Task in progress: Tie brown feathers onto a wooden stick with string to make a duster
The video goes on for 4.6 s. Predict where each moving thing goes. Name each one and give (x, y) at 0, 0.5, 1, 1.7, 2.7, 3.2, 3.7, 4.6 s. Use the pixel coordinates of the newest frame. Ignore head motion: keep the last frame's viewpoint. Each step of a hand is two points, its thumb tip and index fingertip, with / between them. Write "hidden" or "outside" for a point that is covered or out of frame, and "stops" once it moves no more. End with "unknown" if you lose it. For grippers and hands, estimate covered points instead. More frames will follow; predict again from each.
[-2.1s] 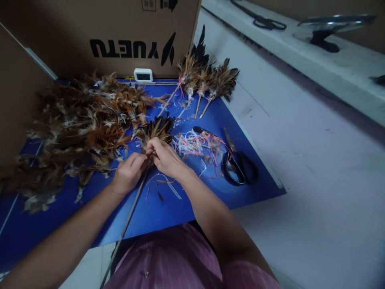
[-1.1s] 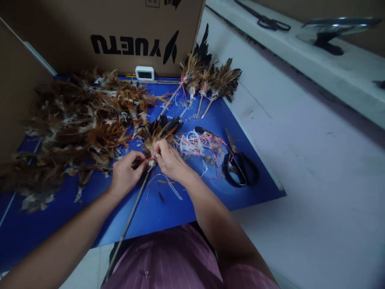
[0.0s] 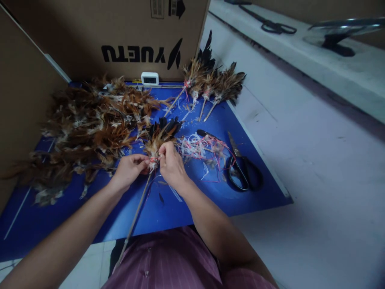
feather duster on wooden stick: (153, 162) (150, 159) (145, 153) (141, 156) (137, 160) hidden hidden (141, 164)
brown feather tuft: hidden hidden hidden hidden hidden hidden (57, 188) (139, 156)
left hand: (155, 161)/(151, 160) (149, 160)/(145, 160) (146, 157)/(140, 157) (139, 154)/(137, 159) (134, 155)/(140, 170) unknown
right hand: (163, 157)/(160, 152) (162, 155)/(162, 151) (151, 157)/(158, 152) (145, 160)/(154, 158) (142, 164)/(147, 163) (83, 184)/(82, 190) (68, 184)/(67, 186) (147, 168)/(142, 170)

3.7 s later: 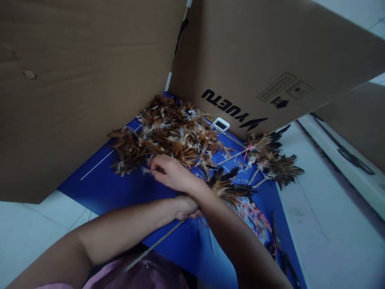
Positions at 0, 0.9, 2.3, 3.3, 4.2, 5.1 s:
feather duster on wooden stick: hidden (209, 195) (215, 194) (213, 180) (214, 177) (212, 177)
tangle of pink and white strings: (253, 217) (253, 217) hidden (237, 200) (268, 192) (273, 194)
brown feather tuft: (147, 169) (212, 187) (220, 189) hidden hidden hidden
right hand: (155, 172)/(154, 173) (215, 203)/(210, 201) (232, 195)/(227, 192) (258, 210)/(255, 210) (312, 174)/(313, 174) (366, 158)/(366, 160)

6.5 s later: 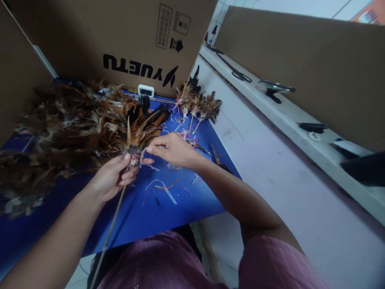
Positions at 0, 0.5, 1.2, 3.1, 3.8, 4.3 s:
feather duster on wooden stick: (132, 155) (138, 154) (141, 167) (150, 159) (143, 165) (144, 167)
piece of white string: (143, 155) (152, 162) (152, 175) hidden hidden hidden
brown feather tuft: hidden hidden hidden (72, 176) (145, 157) (148, 157)
left hand: (135, 156)/(138, 164) (142, 155)/(139, 162) (142, 172)/(137, 176) (149, 171)/(149, 178) (149, 166)/(147, 174) (149, 167)/(149, 175)
right hand: (151, 148)/(150, 155) (163, 160)/(161, 163) (162, 176)/(158, 179) (82, 175)/(83, 178) (151, 169)/(147, 172) (152, 165)/(150, 168)

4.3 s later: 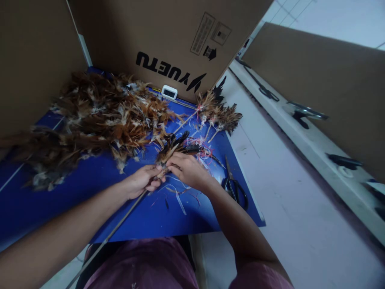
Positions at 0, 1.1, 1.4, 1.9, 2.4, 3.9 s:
feather duster on wooden stick: (162, 166) (161, 166) (161, 166) (159, 166) (158, 170) (161, 174)
brown feather tuft: (120, 161) (120, 161) (120, 161) (120, 161) hidden (161, 168)
left hand: (166, 168)/(164, 175) (166, 169)/(160, 176) (167, 169)/(160, 178) (167, 168)/(158, 175) (159, 176)/(156, 176) (168, 173)/(161, 179)
right hand: (170, 166)/(167, 168) (161, 179)/(162, 175) (162, 178)/(160, 177) (161, 184)/(156, 177) unknown

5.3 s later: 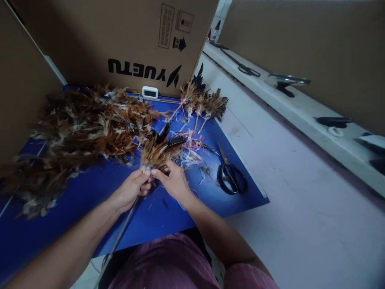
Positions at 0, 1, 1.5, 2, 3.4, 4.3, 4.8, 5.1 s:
right hand: (154, 171)/(157, 170) (157, 176)/(154, 177) (155, 176)/(155, 178) (151, 175)/(157, 183) (148, 170)/(153, 176) (158, 176)/(159, 174) (160, 174)/(155, 176) (155, 155)/(151, 157)

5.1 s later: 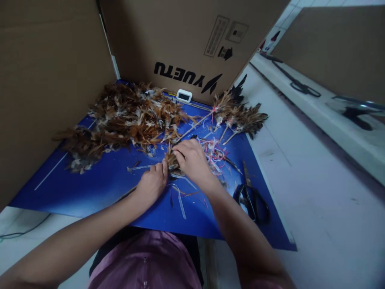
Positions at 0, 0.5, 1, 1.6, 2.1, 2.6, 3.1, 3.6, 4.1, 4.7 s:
brown feather tuft: hidden (165, 129) (169, 156) (170, 158) (168, 158) (175, 157) (208, 149) (167, 159) stops
left hand: (159, 174)/(165, 161) (159, 174)/(165, 161) (161, 172)/(165, 162) (161, 172)/(161, 158) (159, 172)/(161, 161) (158, 172)/(161, 161) (159, 172)/(161, 162) (159, 173)/(161, 169) (160, 172)/(160, 157) (159, 172)/(161, 160)
right hand: (176, 151)/(171, 152) (165, 135)/(165, 137) (175, 160)/(169, 158) (174, 162)/(169, 164) (172, 164)/(165, 166) (177, 173)/(176, 167) (206, 151)/(210, 152) (168, 160)/(167, 154) (169, 162)/(168, 157) (169, 163)/(167, 159)

